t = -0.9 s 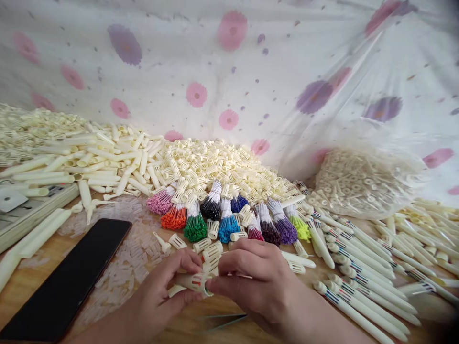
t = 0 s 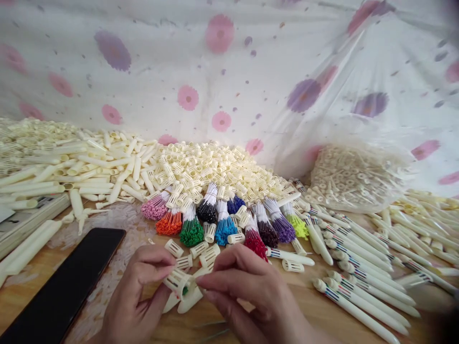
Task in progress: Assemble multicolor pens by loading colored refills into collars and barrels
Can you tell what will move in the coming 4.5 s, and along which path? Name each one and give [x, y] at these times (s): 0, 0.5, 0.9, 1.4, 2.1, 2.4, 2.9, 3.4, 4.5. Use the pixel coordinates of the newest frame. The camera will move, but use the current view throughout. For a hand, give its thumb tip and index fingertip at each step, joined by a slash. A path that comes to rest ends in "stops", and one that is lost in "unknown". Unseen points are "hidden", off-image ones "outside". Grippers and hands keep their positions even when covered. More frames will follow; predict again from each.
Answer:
cream pen barrel with slotted collar: [176, 282] [168, 262] [176, 265] [180, 270] [183, 273] [180, 273] [182, 276] [183, 274] [171, 255]
teal tweezers: [214, 330] [212, 320] [225, 260] [209, 276] [213, 269] [212, 281] [210, 281] [214, 273] [221, 263]
left hand: [169, 276]/[172, 277] [166, 258]/[163, 258] [171, 260]/[172, 261] [175, 268]/[175, 268] [183, 277]/[192, 265] [175, 269]/[174, 269] [178, 271]/[177, 272] [186, 276]/[192, 264] [170, 256]/[167, 255]
right hand: [210, 284]/[194, 284] [227, 318]/[221, 315] [232, 265]/[222, 264] [224, 270]/[222, 285] [227, 264]/[233, 286] [230, 274]/[234, 299] [230, 274]/[232, 301] [227, 271]/[226, 285] [215, 268]/[211, 268]

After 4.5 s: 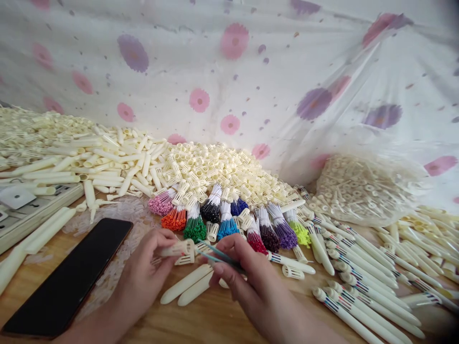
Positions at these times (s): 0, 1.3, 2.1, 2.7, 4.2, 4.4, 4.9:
cream pen barrel with slotted collar: [176, 249] [177, 238] [186, 252] [188, 250] [188, 253] stops
teal tweezers: [224, 260] [227, 303] stops
black-tipped refill: hidden hidden [207, 225] [257, 209] [220, 234] [218, 233] [207, 240]
left hand: [174, 250]/[172, 249] [183, 241]/[183, 247] [195, 225]/[200, 227] [193, 251]/[193, 243] [191, 255]/[192, 253] [189, 255]/[189, 254] [188, 255]/[188, 252]
right hand: [218, 264]/[214, 264] [213, 213]/[216, 218] [203, 238]/[211, 240] [272, 203]/[280, 205] [235, 226]/[241, 228] [232, 226]/[238, 227] [216, 241]/[223, 244]

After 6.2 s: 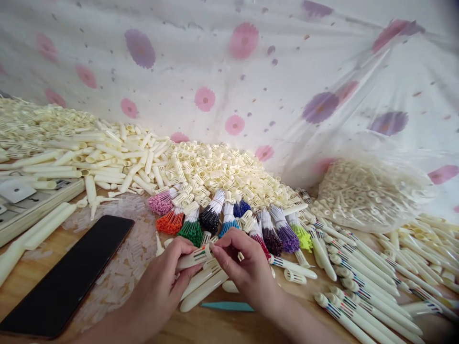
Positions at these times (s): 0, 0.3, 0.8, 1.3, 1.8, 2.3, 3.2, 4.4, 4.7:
cream pen barrel with slotted collar: [192, 259] [193, 261] [192, 260] [193, 261] [196, 260] [188, 251] [209, 253] [218, 247] [198, 267]
black-tipped refill: [210, 247] [211, 250] [211, 256] [209, 258] hidden hidden hidden hidden hidden
light blue-tipped refill: hidden hidden hidden hidden hidden hidden hidden [256, 213] [246, 234]
left hand: [194, 261]/[195, 259] [194, 264]/[196, 261] [191, 262]/[193, 258] [188, 264]/[194, 261] [185, 263]/[194, 259] [189, 257]/[187, 252] [222, 227]/[224, 234] [231, 248]/[221, 251] [211, 269]/[200, 268]
right hand: [214, 247]/[215, 256] [211, 249]/[218, 262] [216, 253]/[212, 267] [210, 258]/[208, 274] [216, 277]/[205, 270] [239, 229]/[222, 228] [234, 229]/[223, 226] [276, 205]/[276, 202] [272, 215]/[276, 212]

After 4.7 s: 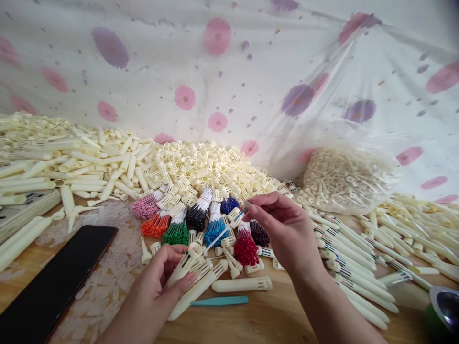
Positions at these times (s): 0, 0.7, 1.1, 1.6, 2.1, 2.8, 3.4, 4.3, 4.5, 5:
light blue-tipped refill: [224, 230] [209, 238] [203, 241] [195, 251] [189, 260] [196, 264] hidden hidden hidden hidden
left hand: [195, 268]/[186, 268] [193, 267]/[186, 263] [194, 266]/[187, 264] [190, 267]/[185, 266] [184, 267]/[178, 269] [177, 273]/[180, 273] [189, 271]/[186, 267] [190, 262]/[186, 262] [190, 264]/[187, 263] [193, 268]/[184, 268]
right hand: [249, 208]/[252, 206] [223, 226]/[223, 225] [210, 236]/[210, 236] [192, 252]/[196, 255] [191, 261]/[188, 260] [197, 272]/[195, 282] [192, 265]/[192, 268] [198, 261]/[193, 253] [198, 265]/[196, 261] [193, 256]/[193, 255]

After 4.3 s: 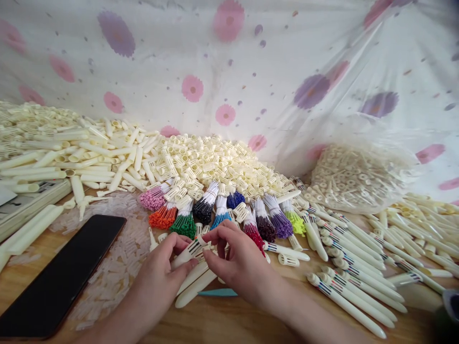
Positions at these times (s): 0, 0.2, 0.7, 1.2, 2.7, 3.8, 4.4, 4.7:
cream pen barrel with slotted collar: [187, 254] [189, 255] [189, 256] [189, 255] [181, 244] [190, 261] stops
left hand: [198, 253]/[193, 254] [198, 256]/[194, 255] [201, 260]/[192, 259] [201, 258]/[196, 256] [197, 242]/[188, 254] [207, 245]/[206, 250] stops
right hand: [207, 253]/[201, 245] [206, 257]/[204, 253] [202, 248]/[201, 247] [202, 246]/[205, 251] [259, 213]/[249, 213] [239, 199]/[233, 200] [236, 204]/[234, 206] unknown

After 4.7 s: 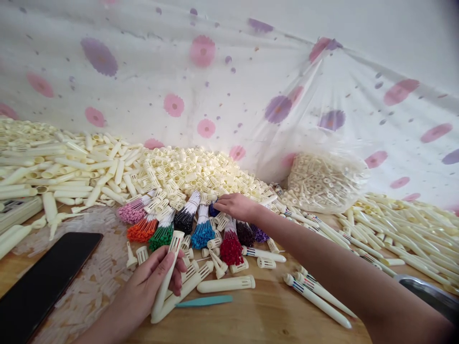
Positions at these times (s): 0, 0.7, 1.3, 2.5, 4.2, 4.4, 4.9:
cream pen barrel with slotted collar: [167, 272] [167, 273] [169, 264] [169, 266] [150, 263] [151, 263] [156, 256]
teal tweezers: [205, 301] [205, 301] [205, 301] [205, 301] [205, 301] [189, 299] [204, 241]
dark blue-tipped refill: hidden [212, 207] [222, 222] [188, 247] hidden hidden hidden
left hand: [181, 252]/[186, 259] [181, 253]/[185, 266] [178, 265]/[176, 259] [176, 267]/[174, 265] [141, 259]/[141, 260] [143, 259]/[142, 263] [151, 257]/[149, 257]

